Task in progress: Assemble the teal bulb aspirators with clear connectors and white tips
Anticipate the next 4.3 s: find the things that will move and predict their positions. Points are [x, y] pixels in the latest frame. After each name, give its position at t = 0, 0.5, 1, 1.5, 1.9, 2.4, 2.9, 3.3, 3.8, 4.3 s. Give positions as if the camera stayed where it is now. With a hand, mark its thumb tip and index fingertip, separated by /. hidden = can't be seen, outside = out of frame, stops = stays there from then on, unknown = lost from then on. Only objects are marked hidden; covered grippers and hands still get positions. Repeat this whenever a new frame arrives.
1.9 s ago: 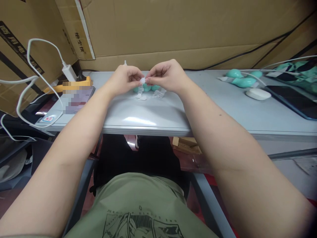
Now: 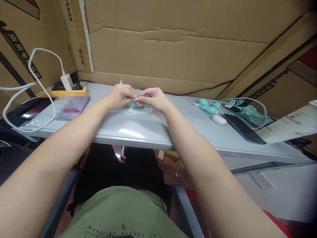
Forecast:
small white translucent tip: [136, 99] [136, 99] [137, 98] [137, 98] [136, 98] [135, 99] [126, 102] [125, 105] [124, 108] [123, 106]
left hand: [135, 100]/[136, 100] [136, 100]/[136, 101] [135, 100]/[136, 102] [136, 100]/[136, 102] [136, 100]/[136, 102] [135, 100]/[135, 102] [125, 102]/[125, 103] [121, 108]/[122, 110] [122, 108]/[123, 108] [121, 104]/[123, 105]
right hand: [137, 99]/[136, 97] [137, 100]/[137, 98] [136, 99]/[137, 98] [137, 99]/[137, 98] [137, 99]/[137, 98] [135, 99]/[136, 99] [143, 91]/[144, 91] [140, 94]/[140, 95] stops

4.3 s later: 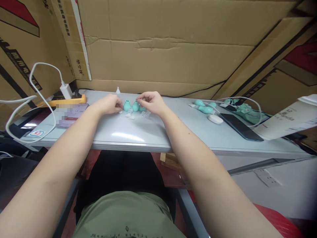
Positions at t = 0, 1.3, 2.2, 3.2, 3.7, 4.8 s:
left hand: [119, 110]/[121, 111] [127, 109]/[128, 111] [131, 103]/[129, 102] [131, 98]/[131, 97] [132, 100]/[133, 96] [134, 100]/[135, 96]
right hand: [137, 101]/[137, 102] [138, 114]/[135, 114] [139, 116]/[138, 119] [133, 101]/[134, 100] [134, 101]/[134, 99] [133, 102]/[136, 102]

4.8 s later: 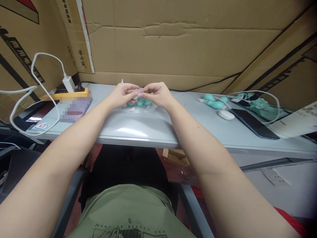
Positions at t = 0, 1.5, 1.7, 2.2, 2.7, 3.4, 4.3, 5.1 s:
clear plastic connector: [139, 93] [139, 92] [137, 91] [139, 91] [138, 92] [140, 86] [142, 91] [144, 86]
teal bulb: [131, 102] hidden hidden hidden hidden [133, 98] [134, 95] [134, 89]
left hand: [139, 94]/[140, 89] [142, 98]/[141, 89] [142, 96]/[140, 89] [140, 95]/[141, 83] [142, 97]/[144, 86] [133, 103]/[132, 95] [135, 100]/[135, 99] [136, 93]/[135, 92]
right hand: [138, 95]/[141, 95] [137, 94]/[142, 95] [137, 93]/[141, 94] [137, 94]/[136, 90] [136, 95]/[135, 92] [140, 86]/[142, 85] [144, 91]/[143, 88] [144, 85]/[144, 84]

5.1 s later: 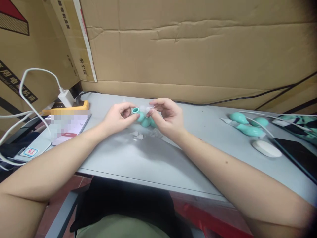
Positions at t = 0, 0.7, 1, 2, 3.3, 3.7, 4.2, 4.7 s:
clear plastic connector: [148, 110] [151, 109] [151, 110] [146, 112] [144, 115] [146, 114] [147, 115] [147, 111]
left hand: [138, 116]/[138, 112] [142, 115]/[142, 112] [144, 120]/[143, 117] [141, 119]/[141, 115] [141, 120]/[143, 117] [140, 119]/[142, 116] [142, 120]/[145, 116] [140, 116]/[145, 113]
right hand: [148, 109]/[149, 106] [150, 106]/[153, 106] [149, 108]/[152, 107] [146, 112]/[149, 109] [147, 117]/[144, 115] [146, 116]/[144, 115] [147, 117]/[146, 115] [144, 114]/[143, 112]

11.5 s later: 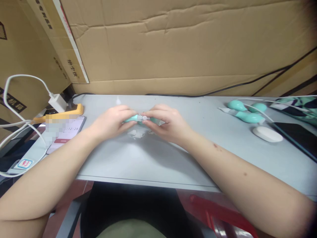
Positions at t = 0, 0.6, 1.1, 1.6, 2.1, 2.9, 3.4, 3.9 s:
clear plastic connector: [142, 118] [141, 117] [141, 118] [141, 114] [131, 109] stops
teal bulb: [132, 119] [132, 119] [134, 119] [133, 118] [125, 116] stops
left hand: [137, 121]/[137, 118] [138, 121]/[138, 119] [136, 121]/[136, 118] [138, 119]/[139, 117] [132, 117]/[132, 110] [131, 114]/[133, 106] stops
right hand: [143, 120]/[139, 117] [143, 119]/[139, 117] [142, 119]/[138, 118] [141, 117]/[137, 114] [139, 131]/[141, 130] [144, 132]/[137, 131] [142, 130]/[138, 131] [140, 129]/[139, 129]

